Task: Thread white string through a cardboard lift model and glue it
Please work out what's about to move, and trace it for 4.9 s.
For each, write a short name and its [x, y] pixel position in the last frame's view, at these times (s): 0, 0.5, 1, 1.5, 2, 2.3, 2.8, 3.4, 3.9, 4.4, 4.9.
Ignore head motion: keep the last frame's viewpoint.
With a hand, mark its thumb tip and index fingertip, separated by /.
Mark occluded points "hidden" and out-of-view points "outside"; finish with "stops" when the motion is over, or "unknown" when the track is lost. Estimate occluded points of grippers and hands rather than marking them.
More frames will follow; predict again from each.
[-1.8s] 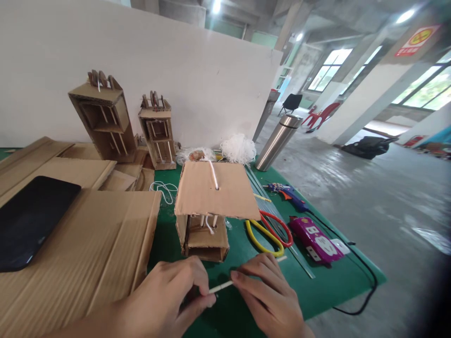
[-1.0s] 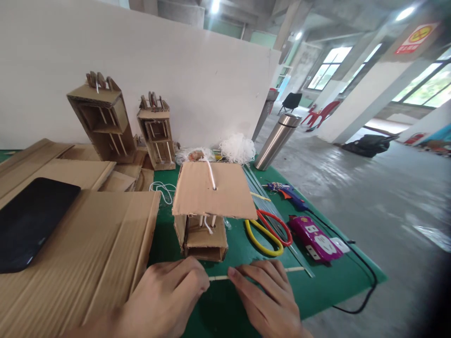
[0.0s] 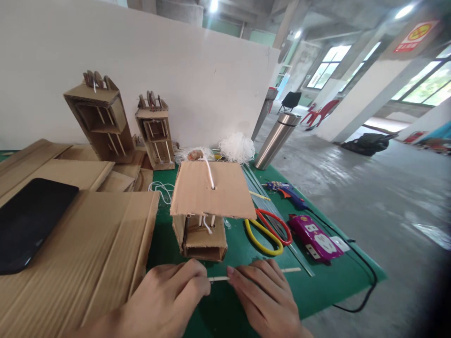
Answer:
left hand: [195, 279]/[204, 293] [201, 280]/[202, 293] [205, 286]/[202, 295] [206, 292]/[204, 299] [204, 290]/[205, 300] [204, 288]/[202, 298] [196, 285]/[206, 291] [191, 286]/[204, 293] [191, 285]/[206, 294] [188, 290]/[208, 307] [197, 291]/[213, 294]

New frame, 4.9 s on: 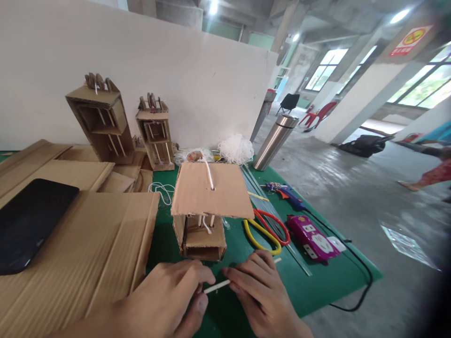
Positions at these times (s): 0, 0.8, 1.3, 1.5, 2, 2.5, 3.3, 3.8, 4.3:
left hand: [197, 290]/[213, 293] [201, 286]/[198, 298] [200, 282]/[203, 285] [207, 280]/[207, 289] [205, 274]/[205, 289] [208, 275]/[206, 283] [213, 283]/[205, 288] [214, 284]/[206, 287] [215, 284]/[200, 288]

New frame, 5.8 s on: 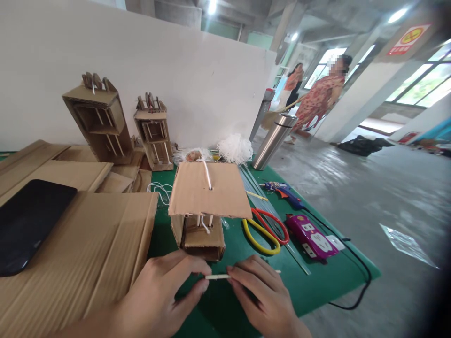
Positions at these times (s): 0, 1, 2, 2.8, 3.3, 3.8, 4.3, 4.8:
left hand: [200, 276]/[209, 278] [208, 294]/[209, 303] [209, 293]/[207, 296] [208, 291]/[205, 296] [207, 290]/[205, 297] [207, 290]/[207, 296] [207, 289]/[205, 296] [203, 287]/[205, 298]
right hand: [236, 274]/[224, 275] [218, 291]/[215, 279] [215, 288]/[217, 285] [217, 285]/[219, 284] [216, 283]/[217, 286] [216, 284]/[217, 286] [218, 284]/[218, 288] [216, 281]/[218, 288]

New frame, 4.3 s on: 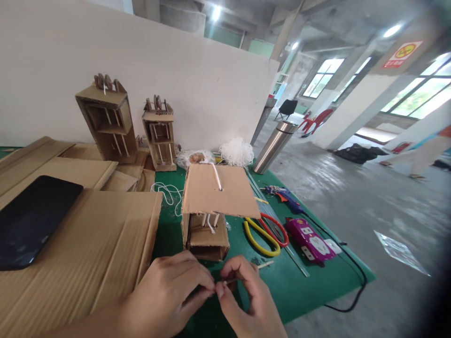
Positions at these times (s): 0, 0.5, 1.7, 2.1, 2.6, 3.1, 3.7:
thin wooden stick: [243, 275] [243, 275] [243, 275] [250, 272] [240, 274] [245, 292] [233, 276]
left hand: [213, 286]/[212, 293] [209, 284]/[211, 294] [213, 283]/[209, 291] [212, 280]/[208, 289] [201, 283]/[209, 289] [201, 290]/[206, 302] [212, 303]/[226, 275]
right hand: [222, 282]/[222, 286] [221, 279]/[223, 286] [225, 288]/[217, 289] [230, 283]/[216, 287] [238, 299]/[233, 317] unknown

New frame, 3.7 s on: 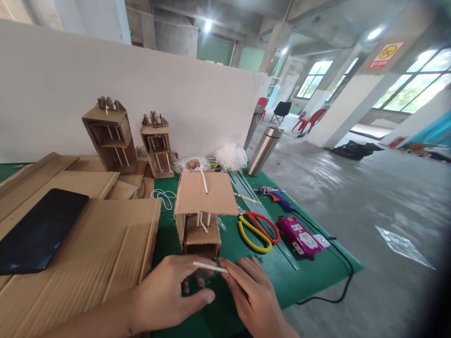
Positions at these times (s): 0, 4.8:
thin wooden stick: [225, 270] [258, 272]

